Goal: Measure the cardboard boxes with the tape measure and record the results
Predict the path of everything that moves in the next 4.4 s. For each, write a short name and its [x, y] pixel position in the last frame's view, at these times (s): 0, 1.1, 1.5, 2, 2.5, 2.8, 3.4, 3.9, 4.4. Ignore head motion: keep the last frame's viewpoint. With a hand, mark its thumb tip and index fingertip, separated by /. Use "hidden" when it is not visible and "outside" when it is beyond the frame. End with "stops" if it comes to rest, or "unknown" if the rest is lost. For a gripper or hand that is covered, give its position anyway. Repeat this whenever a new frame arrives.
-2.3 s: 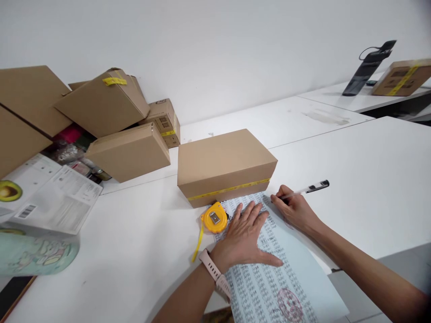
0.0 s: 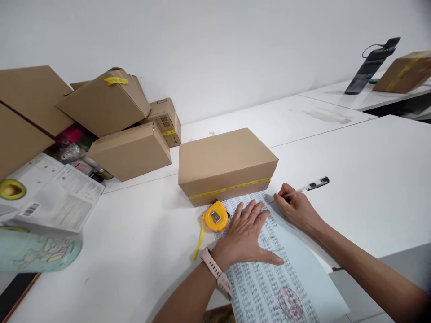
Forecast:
yellow tape measure: [216, 217] [219, 215] outside [93, 265] [147, 164] [163, 162] [161, 162] [237, 289] [238, 212]
black and white pen: [304, 188] [288, 217] stops
left hand: [289, 266]/[272, 211] [229, 224]/[219, 204] outside/[278, 281] [74, 265]/[102, 230] [145, 152]/[148, 152] [163, 145]/[168, 155] [163, 144]/[168, 149] [219, 263]/[244, 252] [225, 184]/[244, 199]
right hand: [273, 195]/[282, 201] [310, 198]/[298, 186] [326, 288]/[289, 299] [361, 150]/[369, 168] [262, 128]/[265, 141] [251, 135]/[256, 146] [249, 136]/[259, 146] [218, 123]/[235, 133] [219, 129]/[217, 135]

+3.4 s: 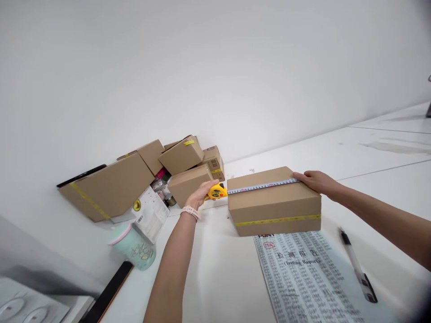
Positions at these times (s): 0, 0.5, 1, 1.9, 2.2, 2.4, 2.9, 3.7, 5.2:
yellow tape measure: [217, 192] [285, 286] [283, 235] [236, 232] [228, 209] [225, 204] [297, 264] [292, 263] outside
plain cardboard box with yellow tape stripe: [273, 202] [273, 202] [273, 202] [274, 201] [280, 196] [271, 190] [267, 186] [266, 184] [268, 195]
left hand: [219, 180]/[221, 183] [269, 257]/[291, 265] [269, 211]/[287, 225] [235, 222]/[235, 222] [224, 196]/[228, 198] [222, 192]/[224, 194] [300, 250]/[295, 246] [295, 250]/[289, 246] outside
right hand: [289, 174]/[302, 182] [259, 165]/[274, 171] [260, 168]/[258, 172] [315, 180]/[301, 175] [295, 164]/[297, 168] [281, 161]/[286, 164] [281, 156]/[283, 164] [274, 162]/[258, 162] [363, 219]/[345, 225]

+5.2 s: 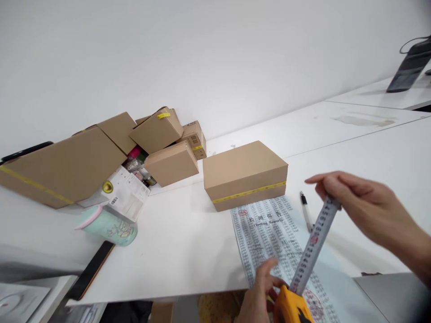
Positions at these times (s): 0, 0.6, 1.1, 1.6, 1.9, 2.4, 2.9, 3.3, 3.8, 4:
yellow tape measure: [294, 308] [257, 221] [245, 204] stops
black and white pen: [306, 213] [313, 220] [355, 228] [330, 196] [318, 186] [310, 185] stops
left hand: [300, 320]/[276, 266] [258, 225]/[259, 206] [315, 274]/[285, 216] [303, 258]/[281, 207] [302, 247]/[287, 210] [301, 237]/[288, 210] stops
right hand: [319, 181]/[305, 187] [299, 205]/[302, 202] [339, 217]/[343, 207] [290, 193]/[293, 197] [284, 192]/[290, 196] [282, 192]/[292, 198] stops

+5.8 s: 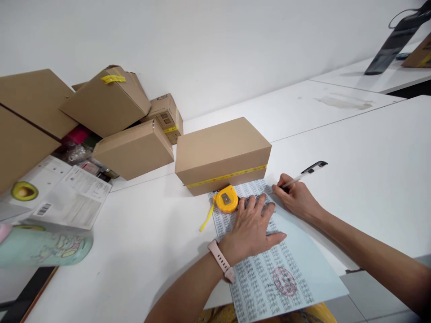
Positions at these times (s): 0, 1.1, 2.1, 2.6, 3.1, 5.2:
yellow tape measure: [226, 199] [226, 199] [226, 199] [226, 199] [216, 197] hidden
black and white pen: [300, 175] [301, 174] [306, 177] [305, 177] [293, 204] [283, 208]
left hand: [288, 236]/[274, 205] [288, 237]/[274, 206] [287, 237]/[274, 206] [287, 237]/[274, 206] [252, 206]/[251, 195] unknown
right hand: [272, 187]/[281, 191] [273, 187]/[282, 190] [272, 186]/[282, 190] [273, 187]/[283, 191] [284, 186]/[270, 181] [244, 125]/[243, 136]

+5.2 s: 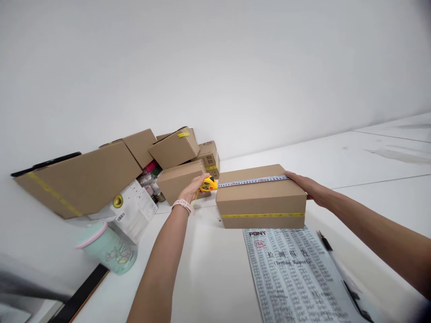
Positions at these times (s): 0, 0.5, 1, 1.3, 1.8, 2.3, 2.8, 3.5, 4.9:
yellow tape measure: hidden hidden [208, 185] [211, 191] [255, 234] [255, 218] [273, 231] [238, 237] [271, 276]
plain cardboard box with yellow tape stripe: [260, 196] [260, 196] [260, 196] [260, 196] [260, 196] [260, 196] [260, 196] [260, 196] [261, 188]
right hand: [284, 172]/[283, 182] [282, 173]/[283, 181] [283, 173]/[285, 182] [287, 167]/[291, 176] [268, 152]/[266, 161] unknown

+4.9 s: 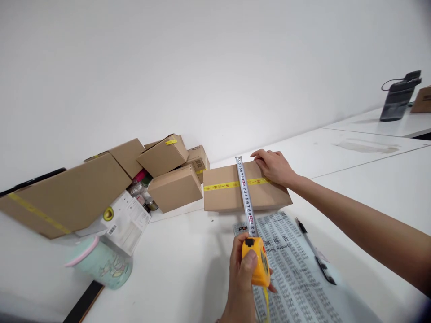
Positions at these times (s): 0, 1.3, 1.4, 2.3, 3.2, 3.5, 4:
yellow tape measure: [257, 261] [257, 268] [257, 268] [258, 268] [259, 270] [258, 270] [238, 311]
plain cardboard box with yellow tape stripe: [245, 186] [246, 186] [246, 186] [246, 187] [246, 187] [246, 187] [245, 206]
left hand: [253, 248]/[253, 238] [254, 261]/[254, 245] [254, 261]/[253, 245] [254, 260]/[253, 244] [256, 261]/[254, 245] [255, 262]/[254, 246] [230, 311]/[228, 270]
right hand: [258, 159]/[251, 160] [257, 166]/[239, 164] [257, 166]/[240, 164] [254, 165]/[239, 164] [255, 165]/[240, 164] [255, 165]/[240, 164] [251, 197]/[246, 182]

